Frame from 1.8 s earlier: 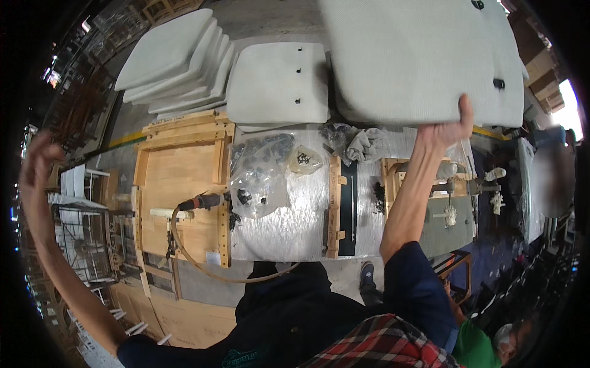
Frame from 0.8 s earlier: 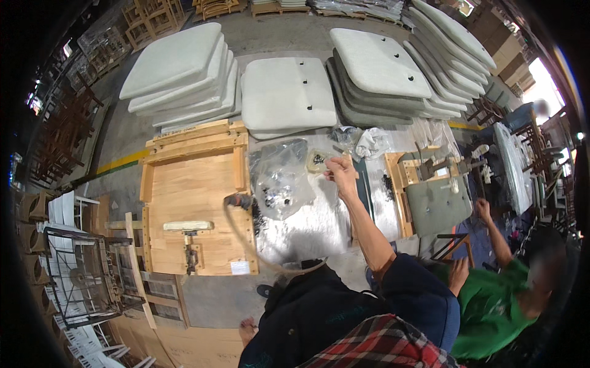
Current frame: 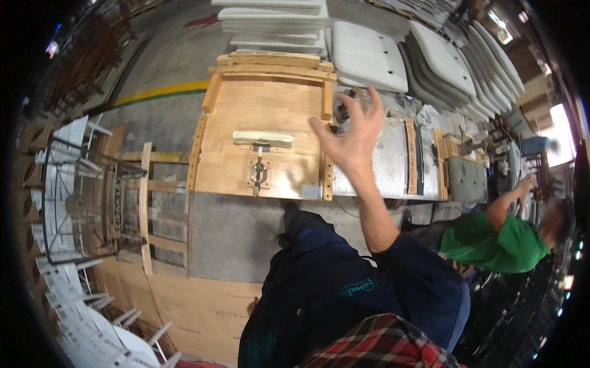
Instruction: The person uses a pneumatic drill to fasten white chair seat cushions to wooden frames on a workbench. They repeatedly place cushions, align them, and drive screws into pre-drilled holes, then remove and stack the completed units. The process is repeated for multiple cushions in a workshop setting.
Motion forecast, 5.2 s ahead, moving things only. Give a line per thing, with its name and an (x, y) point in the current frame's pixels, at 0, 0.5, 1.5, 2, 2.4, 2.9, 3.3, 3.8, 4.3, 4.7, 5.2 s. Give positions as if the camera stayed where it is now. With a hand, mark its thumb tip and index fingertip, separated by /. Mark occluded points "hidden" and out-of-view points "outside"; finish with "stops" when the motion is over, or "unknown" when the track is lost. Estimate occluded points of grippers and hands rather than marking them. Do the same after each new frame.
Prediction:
white seat cushion with three black clips: (441, 57) (441, 57) (448, 61) (439, 53) (426, 46) (375, 37) (366, 42) stops
white seat cushion: (269, 3) (269, 3) (269, 3) (269, 3) (269, 3) (269, 3) (269, 3) (269, 3) (269, 3) outside outside
left hand: (256, 293)/(258, 295) (237, 267)/(239, 271) (233, 241)/(230, 246) (238, 253)/(237, 260) (246, 250)/(244, 260) (248, 244)/(247, 257) (250, 252)/(251, 258) (227, 227)/(227, 230) (202, 241)/(205, 247) (221, 269)/(224, 272) (228, 272)/(233, 277)
right hand: (322, 115)/(344, 98) (195, 97)/(195, 78) (454, 75)/(450, 83) (446, 59)/(450, 65) (438, 62)/(440, 64) (389, 53)/(386, 53) (367, 68)/(363, 76) (387, 50)/(389, 54) (324, 35)/(334, 22) (318, 1)/(330, 13) (290, 16)/(290, 28)

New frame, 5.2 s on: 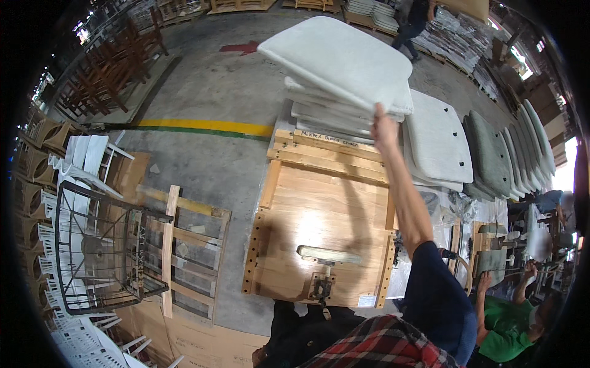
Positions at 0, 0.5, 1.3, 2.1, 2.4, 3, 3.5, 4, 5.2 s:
white seat cushion: (336, 64) (343, 64) (305, 227) (273, 284) (304, 297) (326, 253) (329, 223) (331, 217) (332, 218)
left hand: (262, 341)/(265, 344) (247, 319)/(251, 321) (262, 248)/(296, 220) unknown
right hand: (376, 102)/(373, 117) (363, 86)/(360, 85) (347, 327)/(359, 308) (343, 329)/(362, 307) (386, 306)/(404, 287) (392, 282)/(395, 270) (394, 247)/(402, 245) (387, 249)/(379, 238) (352, 237)/(372, 222)

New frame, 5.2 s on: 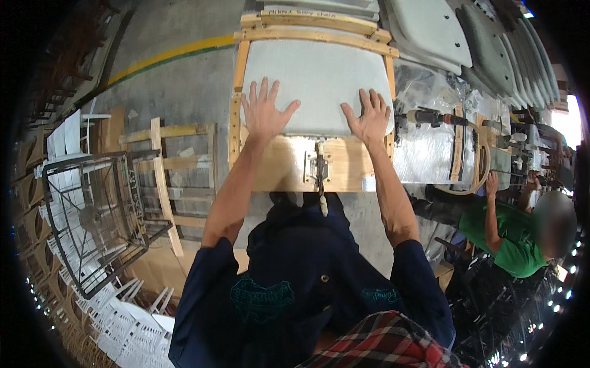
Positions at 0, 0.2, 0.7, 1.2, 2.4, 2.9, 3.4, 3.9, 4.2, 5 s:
left hand: (298, 103)/(274, 81) (293, 104)/(271, 85) (284, 121)/(271, 126) (285, 123)/(285, 134) (319, 111)/(296, 82) (330, 110)/(314, 85) (330, 108)/(314, 83) (330, 108)/(313, 83) (331, 112)/(313, 83) (326, 143)/(334, 105)
right hand: (344, 106)/(364, 91) (350, 106)/(370, 94) (365, 122)/(356, 137) (360, 126)/(355, 131) (337, 102)/(357, 87) (333, 98)/(352, 87) (302, 210)/(311, 192) (300, 208)/(305, 198) (303, 196)/(306, 191) (317, 158)/(323, 145)

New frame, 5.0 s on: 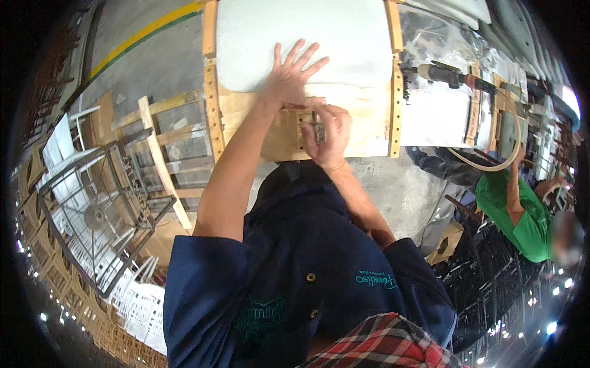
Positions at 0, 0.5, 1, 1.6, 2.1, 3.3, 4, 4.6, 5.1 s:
handful of black clips: hidden hidden hidden hidden hidden hidden (417, 123) (369, 112) (369, 112)
left hand: (323, 104)/(329, 59) (322, 76)/(320, 47) (327, 78)/(317, 45) (329, 79)/(318, 46) (334, 81)/(322, 47) (327, 78)/(317, 45) stops
right hand: (310, 124)/(316, 110) (311, 99)/(324, 78) (429, 79)/(434, 76) (410, 48)/(421, 38) (417, 52)/(425, 40) (411, 53)/(421, 51) (420, 117)/(423, 110) (384, 127)/(387, 116) (367, 128)/(377, 119)

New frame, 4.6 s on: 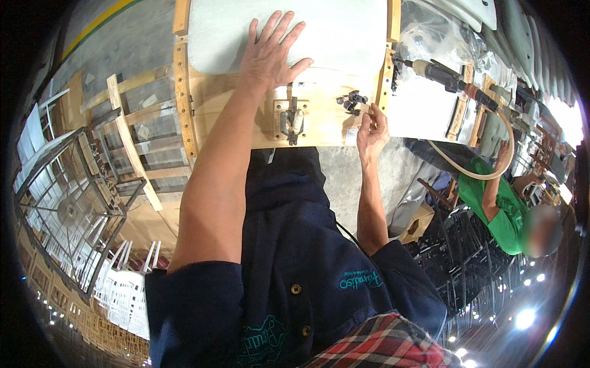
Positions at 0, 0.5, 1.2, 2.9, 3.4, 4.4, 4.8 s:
small black clip: hidden hidden hidden (319, 12) (319, 12) (316, 10) outside
right hand: (365, 115)/(370, 105) (347, 115)/(359, 106) (355, 107)/(357, 106) outside outside (321, 9)/(325, 6) outside

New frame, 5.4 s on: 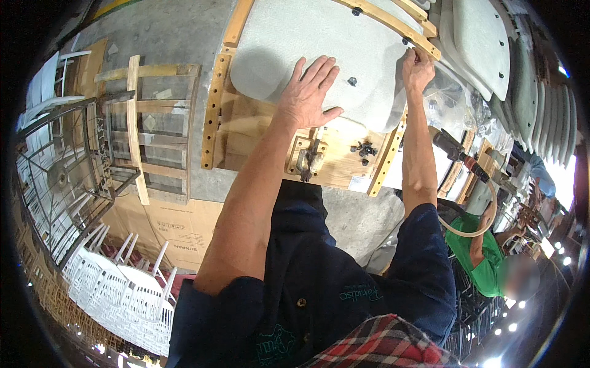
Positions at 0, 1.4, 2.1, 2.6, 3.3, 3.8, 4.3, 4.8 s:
pneumatic drill with hose: (452, 147) (452, 147) (452, 147) (460, 152) (421, 256) (377, 335) (425, 279) (419, 271)
small black clip: (352, 81) outside stops
left hand: (339, 110)/(334, 67) (341, 109)/(335, 69) (331, 106)/(328, 65) (332, 106)/(327, 63) (317, 147)/(314, 125) (366, 227)/(375, 211) (371, 172)/(379, 164) (393, 141)/(395, 140)
right hand: (412, 51)/(414, 48) outside (418, 151)/(429, 155) (436, 119)/(442, 115) (420, 214)/(418, 202) (372, 263)/(403, 244) (415, 231)/(422, 229) (411, 249)/(415, 248)

